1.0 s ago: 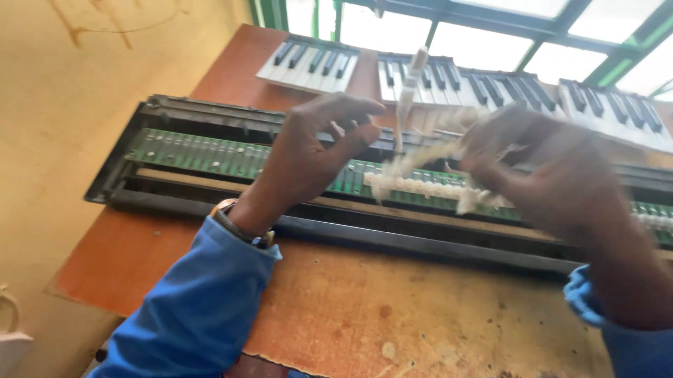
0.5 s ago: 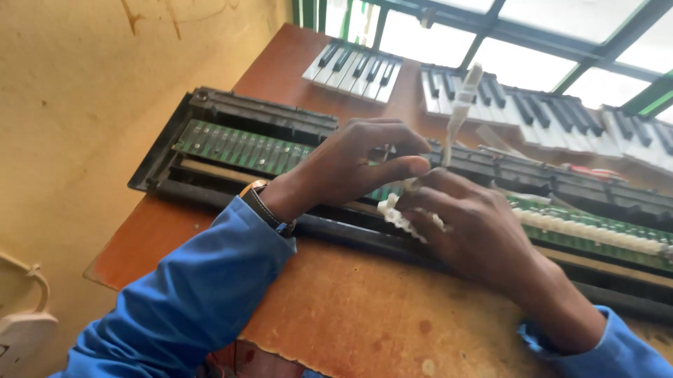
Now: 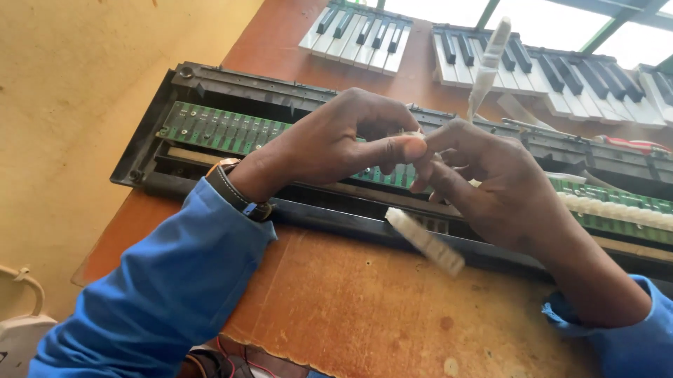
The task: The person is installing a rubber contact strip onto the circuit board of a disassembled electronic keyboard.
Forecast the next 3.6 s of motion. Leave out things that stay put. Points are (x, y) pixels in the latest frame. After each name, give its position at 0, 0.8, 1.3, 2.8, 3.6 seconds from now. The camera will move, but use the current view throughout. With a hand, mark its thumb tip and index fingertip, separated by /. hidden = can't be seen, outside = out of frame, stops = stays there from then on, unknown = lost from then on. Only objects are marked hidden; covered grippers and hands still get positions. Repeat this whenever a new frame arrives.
white rubber contact strip: (423, 145) (403, 126) (405, 129) (418, 161) (402, 124)
white rubber contact strip: (425, 240) (379, 214) stops
left hand: (423, 151)/(419, 162) (386, 127)/(402, 112) (379, 137)/(380, 126) (421, 171)/(399, 157) (384, 121)/(370, 122)
right hand: (418, 167)/(415, 165) (447, 152)/(447, 147) (460, 146)/(439, 155) (432, 165)/(430, 135) (433, 165)/(437, 151)

